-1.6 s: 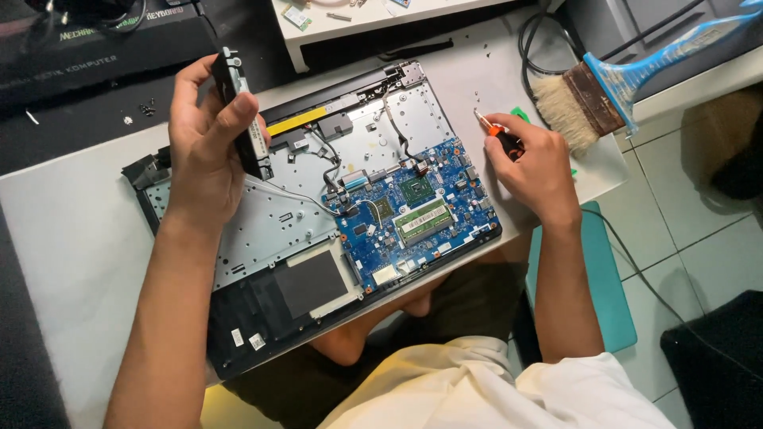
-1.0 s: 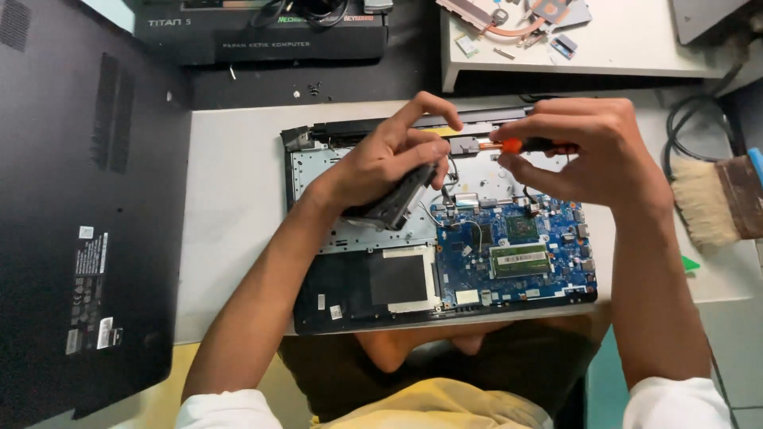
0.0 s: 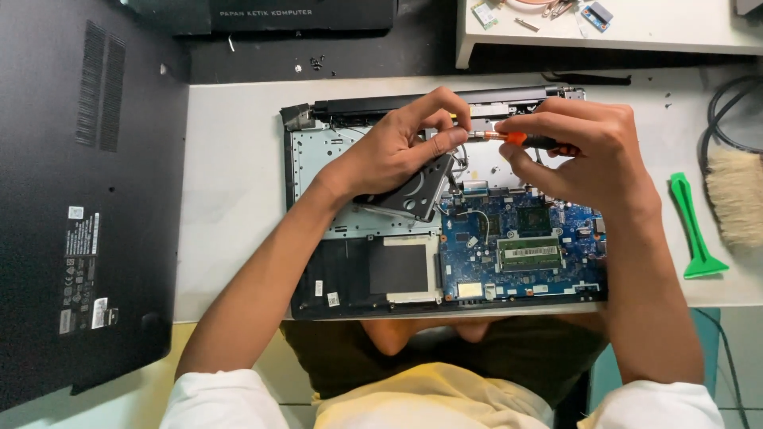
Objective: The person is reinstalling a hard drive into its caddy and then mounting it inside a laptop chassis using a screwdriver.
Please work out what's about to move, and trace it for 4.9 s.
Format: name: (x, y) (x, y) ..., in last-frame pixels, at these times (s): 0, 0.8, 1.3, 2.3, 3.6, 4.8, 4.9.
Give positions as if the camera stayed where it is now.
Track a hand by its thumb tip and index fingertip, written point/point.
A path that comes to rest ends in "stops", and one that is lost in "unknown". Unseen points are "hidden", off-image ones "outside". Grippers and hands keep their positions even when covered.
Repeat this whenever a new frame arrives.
hard drive in metal caddy: (411, 188) (416, 173) (417, 170) (407, 119) (421, 85) stops
orange and black screwdriver: (531, 141) (524, 132) (515, 133) (536, 108) (533, 115) (524, 114) (523, 114)
left hand: (464, 137)/(466, 133) (459, 120)/(462, 113) (457, 112)/(460, 106) (398, 70)/(415, 96) (415, 79)/(390, 62) (408, 80)/(406, 55) (408, 80)/(405, 55)
right hand: (498, 147)/(499, 132) (489, 139)/(493, 118) (486, 143)/(491, 112) (513, 113)/(516, 95) (506, 124)/(518, 96) (512, 118)/(511, 94) (510, 118)/(511, 94)

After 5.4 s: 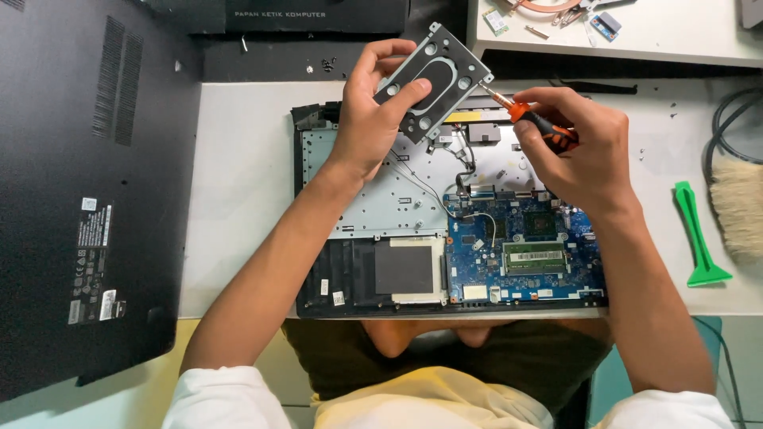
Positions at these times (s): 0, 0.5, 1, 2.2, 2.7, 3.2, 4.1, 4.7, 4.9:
hard drive in metal caddy: (433, 82) (441, 91) (435, 117) (427, 126) (429, 113) (433, 113) (436, 116) stops
orange and black screwdriver: (532, 118) (543, 112) (548, 117) (538, 101) (531, 108) (533, 119) (537, 116) (544, 111) (546, 107)
left hand: (427, 83)/(414, 51) (439, 93)/(433, 57) (450, 100)/(432, 84) (449, 111)/(448, 82) (462, 106)/(462, 69) (458, 104)/(461, 70) (458, 106)/(458, 73) (464, 115)/(468, 79) (467, 117)/(471, 78)
right hand: (518, 122)/(519, 101) (524, 117)/(543, 93) (526, 129)/(540, 102) (567, 75)/(561, 80) (557, 93)/(542, 101) (550, 110)/(545, 126) (571, 92)/(547, 108) (581, 82)/(559, 105) (578, 100)/(565, 95)

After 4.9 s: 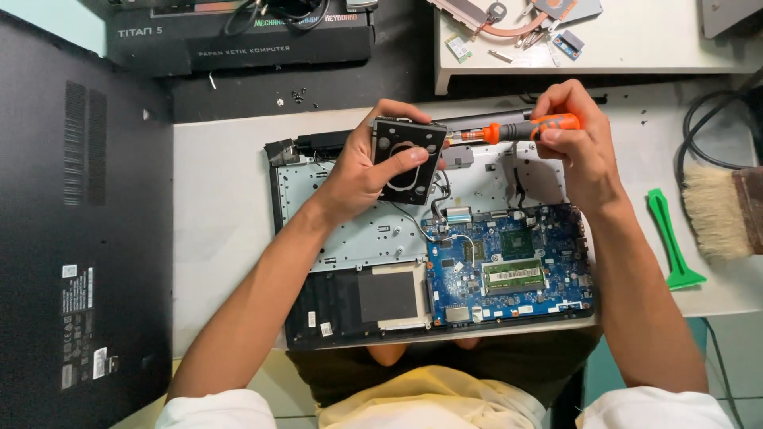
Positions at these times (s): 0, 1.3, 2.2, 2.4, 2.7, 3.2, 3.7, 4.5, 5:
hard drive in metal caddy: (405, 161) (387, 175) (385, 172) (391, 175) (391, 175) (385, 173) (388, 177) stops
orange and black screwdriver: (514, 131) (488, 144) (489, 141) (495, 149) (497, 148) (493, 147) (497, 152) (493, 167) (486, 177)
left hand: (431, 158)/(432, 121) (421, 167)/(407, 131) (425, 163)/(409, 130) (427, 168)/(413, 134) (428, 168)/(412, 134) (424, 162)/(408, 131) (422, 166)/(401, 141) (424, 171)/(397, 148) (424, 173)/(399, 153)
right hand: (543, 126)/(533, 116) (500, 148)/(506, 149) (505, 145)/(506, 138) (511, 126)/(514, 160) (509, 132)/(518, 164) (496, 156)/(502, 140) (497, 167)/(509, 147) (480, 180)/(487, 152) (471, 191)/(479, 164)

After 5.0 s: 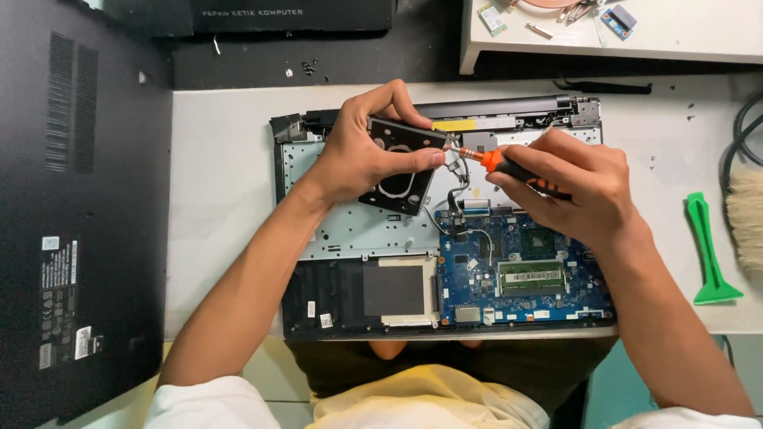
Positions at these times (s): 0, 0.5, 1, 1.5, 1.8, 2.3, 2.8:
orange and black screwdriver: (511, 168) (512, 168) (513, 167) (516, 170) (518, 168) (561, 141) (523, 169)
left hand: (445, 159)/(418, 135) (445, 159)/(418, 134) (446, 160)/(420, 137) (447, 166)/(422, 141) (446, 166)/(425, 139) (426, 159)/(415, 123) (434, 164)/(423, 127)
right hand: (493, 182)/(505, 153) (491, 183)/(507, 158) (493, 179)/(508, 160) (491, 184)/(507, 163) (493, 183)/(512, 161) (547, 148)/(554, 133) (507, 182)/(515, 156)

